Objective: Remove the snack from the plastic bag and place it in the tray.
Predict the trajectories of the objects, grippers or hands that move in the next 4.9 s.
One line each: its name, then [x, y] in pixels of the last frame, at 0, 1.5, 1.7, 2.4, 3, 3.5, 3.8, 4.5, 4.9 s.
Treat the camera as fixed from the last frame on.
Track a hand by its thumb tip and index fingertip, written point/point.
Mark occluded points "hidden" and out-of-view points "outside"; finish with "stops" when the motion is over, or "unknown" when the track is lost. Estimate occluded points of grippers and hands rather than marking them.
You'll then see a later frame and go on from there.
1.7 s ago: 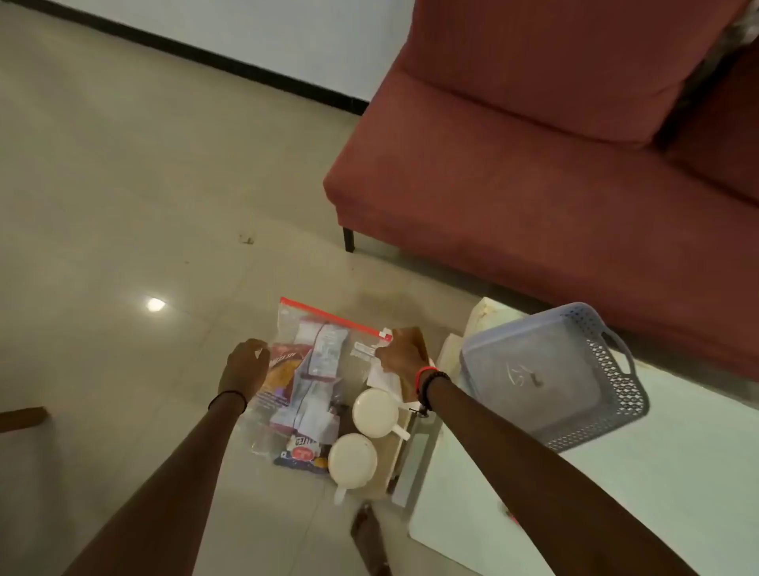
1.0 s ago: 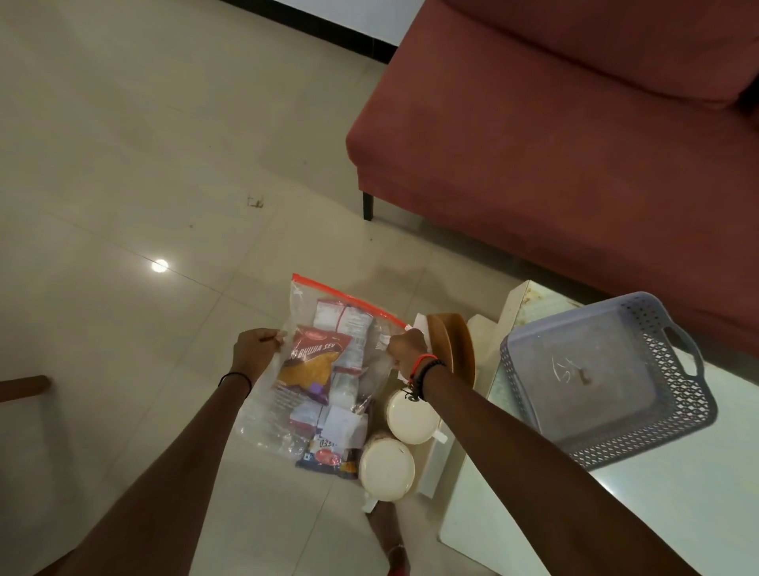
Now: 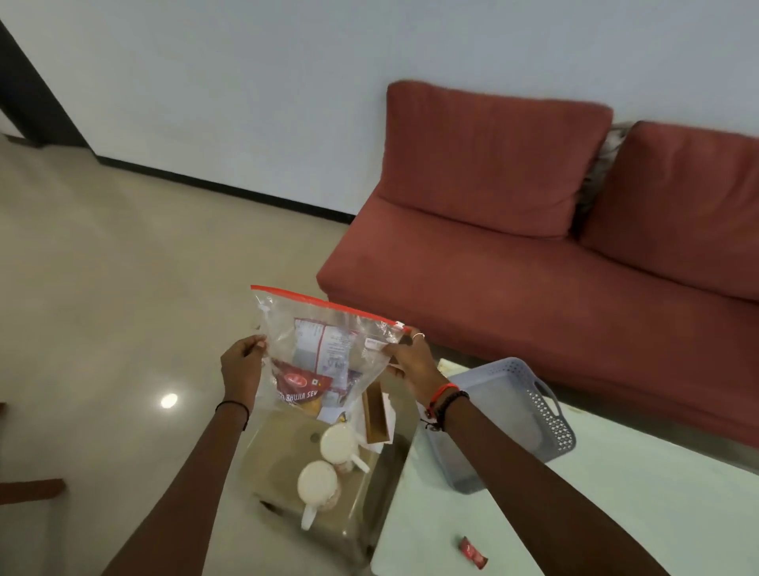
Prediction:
clear zip bag with red seal: [323, 352] [676, 513] [670, 515] [709, 493] [699, 513] [667, 535] [647, 532] [624, 529] [616, 533]
salted peanuts packet: [342, 390] hidden hidden hidden hidden hidden hidden hidden [609, 504]
left hand: [265, 346]/[267, 337] [735, 451]/[699, 423] [732, 433]/[696, 422] [600, 485]/[578, 480] [680, 479]/[679, 497] [686, 456]/[680, 466] [659, 456]/[650, 454] [613, 455]/[604, 461] [595, 462]/[585, 470]
right hand: [387, 344]/[394, 332] [743, 432]/[735, 439] [758, 444]/[740, 444] outside outside [690, 450]/[667, 474] [657, 472]/[645, 466] [703, 497]/[690, 495] [585, 558]/[570, 528]

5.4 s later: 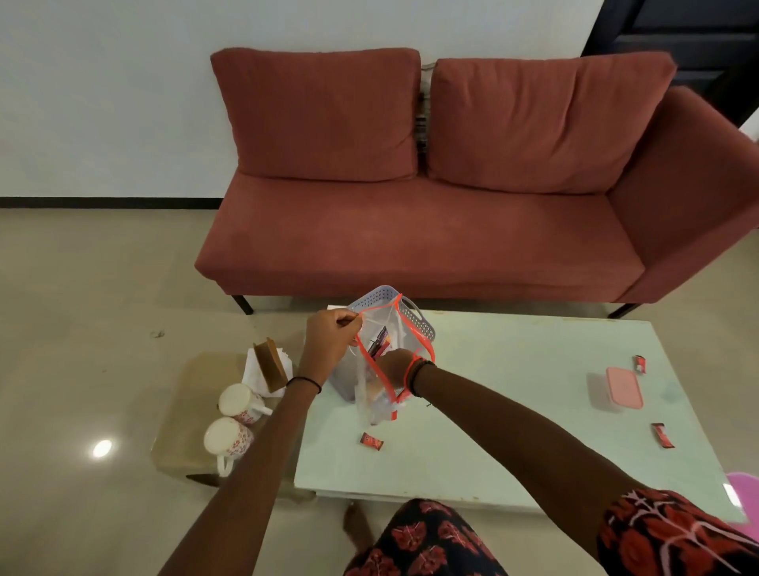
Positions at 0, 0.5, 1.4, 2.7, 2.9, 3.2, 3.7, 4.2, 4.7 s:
clear zip bag with red seal: [387, 354] [343, 321] [347, 287] [370, 324] [385, 330] [389, 336] [361, 342] [336, 319] [328, 300]
yellow and white snack packet: hidden [348, 311] [417, 310] [415, 317] stops
red and white snack packet: hidden hidden hidden hidden hidden hidden [363, 334] [379, 249] [396, 291]
salted peanuts packet: [378, 343] [340, 301] [339, 274] hidden hidden hidden hidden [329, 312] [324, 291]
red and orange aloo bhujia packet: hidden hidden [349, 299] [374, 335] [386, 344] [390, 346] [362, 339] [338, 333] [331, 308]
left hand: [359, 316]/[357, 317] [332, 273]/[334, 279] [330, 258]/[329, 256] [355, 290]/[352, 289] [368, 298]/[363, 295] [369, 298]/[365, 295] [346, 300]/[345, 300] [319, 286]/[319, 288] [313, 277]/[313, 275]
right hand: [379, 373]/[381, 366] [370, 288]/[358, 292] [433, 310]/[428, 310] [370, 323]/[365, 324] [383, 339]/[381, 337] [385, 351]/[385, 348] [365, 316]/[353, 313] [393, 248]/[390, 247] [405, 286]/[407, 284]

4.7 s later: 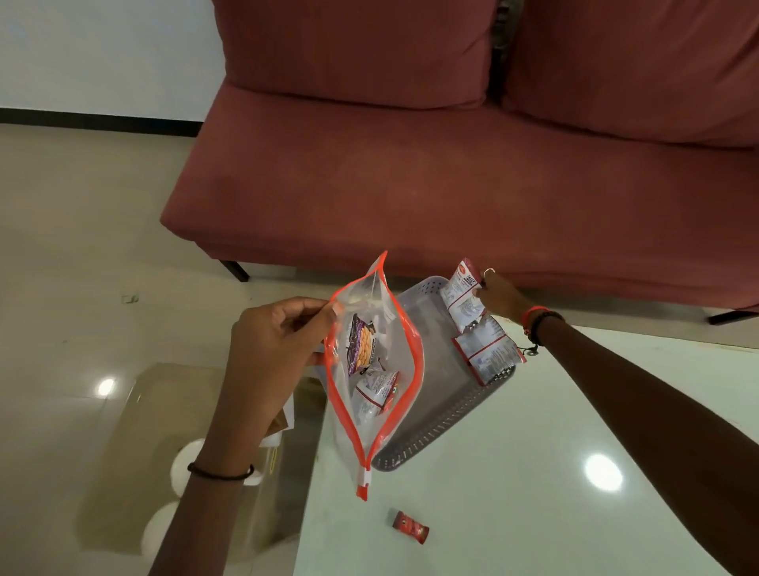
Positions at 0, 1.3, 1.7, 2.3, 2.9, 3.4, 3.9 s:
clear zip bag with red seal: [370, 368] [402, 394] [445, 448] [464, 453] [419, 445] [398, 404] [386, 388]
salted peanuts packet: [362, 344] [394, 369] [417, 407] [450, 461] [529, 381] [526, 266] [477, 358]
red and orange aloo bhujia packet: [376, 390] [403, 407] [443, 454] [478, 475] [408, 437] [413, 413] [390, 401]
left hand: [338, 307]/[340, 308] [376, 329]/[369, 327] [411, 365]/[398, 353] [415, 378]/[400, 367] [378, 367]/[368, 361] [359, 361]/[356, 357] [350, 351]/[351, 344]
right hand: [479, 290]/[479, 285] [410, 348]/[402, 347] unknown

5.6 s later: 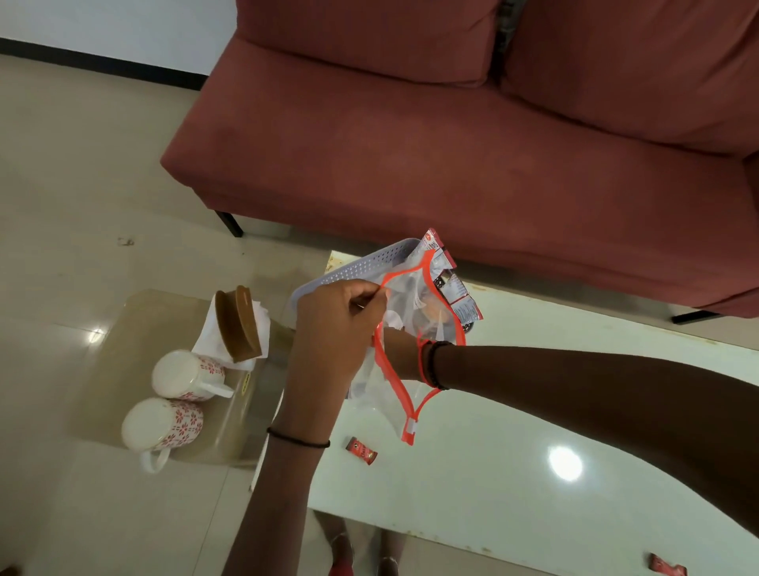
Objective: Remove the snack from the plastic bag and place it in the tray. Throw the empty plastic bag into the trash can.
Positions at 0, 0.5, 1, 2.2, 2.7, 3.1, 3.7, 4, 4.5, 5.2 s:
clear zip bag with red seal: [409, 344] [411, 343] [400, 356] [335, 322] [309, 303] [306, 292] [333, 323] [372, 342] [652, 568] outside
red and orange aloo bhujia packet: hidden hidden [389, 365] [425, 251] [406, 269] stops
left hand: [383, 285]/[379, 283] [382, 279]/[378, 274] [377, 294]/[368, 293] [285, 262]/[290, 270] [266, 254]/[271, 255] [271, 245]/[276, 245] [318, 268]/[333, 266] [276, 270]/[285, 254] outside outside

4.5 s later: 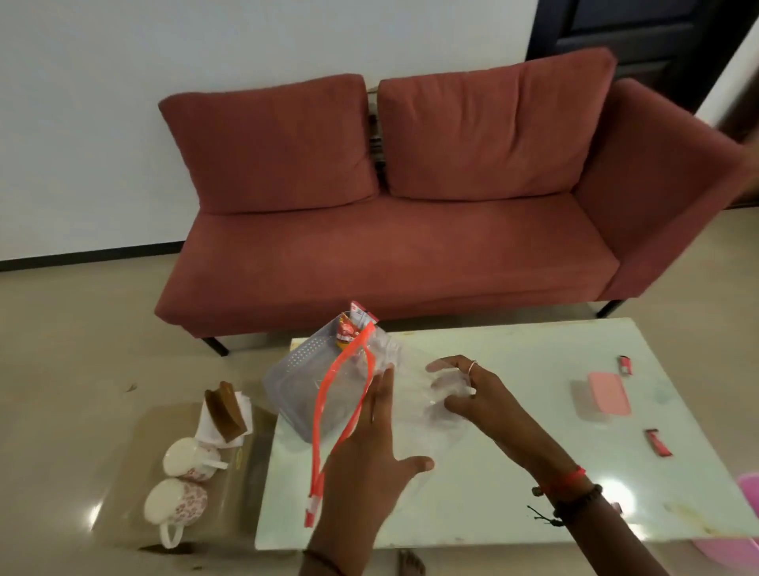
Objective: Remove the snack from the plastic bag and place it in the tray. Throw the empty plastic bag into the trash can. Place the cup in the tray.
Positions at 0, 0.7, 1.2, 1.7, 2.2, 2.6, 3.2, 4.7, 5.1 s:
clear zip bag with red seal: [391, 404] [756, 574] outside outside outside outside outside hidden hidden
left hand: [446, 454]/[398, 362] [752, 530]/[700, 480] outside outside [748, 458]/[753, 457] [708, 433]/[709, 426] [506, 456]/[502, 445] [185, 490]/[141, 492] [195, 500]/[158, 485]
right hand: [453, 409]/[434, 377] outside outside outside outside outside [643, 449]/[640, 421] [198, 460]/[189, 431] [188, 474]/[168, 442]

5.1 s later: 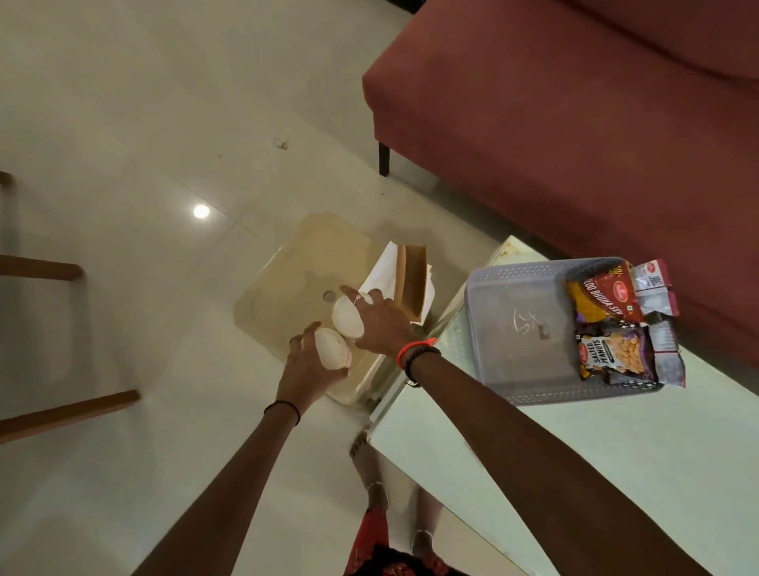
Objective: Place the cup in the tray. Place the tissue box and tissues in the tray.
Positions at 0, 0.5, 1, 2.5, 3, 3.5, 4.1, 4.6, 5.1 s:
white floral mug: [351, 315] [364, 331] [567, 353] [567, 348] [568, 347] [577, 355] stops
white floral mug: [332, 349] [324, 367] [388, 376] [579, 301] [581, 299] [571, 299] stops
brown wooden tissue holder: [410, 281] [410, 281] [410, 281] [410, 281] [410, 281] [410, 281] [410, 280] [472, 267] [507, 330]
left hand: [350, 375]/[316, 325] [342, 395]/[315, 347] [396, 412]/[379, 345] [572, 325]/[576, 273] [572, 326]/[579, 270] [479, 262]/[484, 243] [401, 286]/[400, 289] [479, 292]/[473, 290] [514, 345]/[504, 350]
right hand: [355, 342]/[346, 286] [361, 363]/[383, 305] [543, 365]/[601, 352] [563, 368]/[593, 341] [568, 367]/[600, 337] [556, 330]/[557, 320] [420, 285]/[421, 287] [499, 287]/[489, 278] [531, 345]/[525, 352]

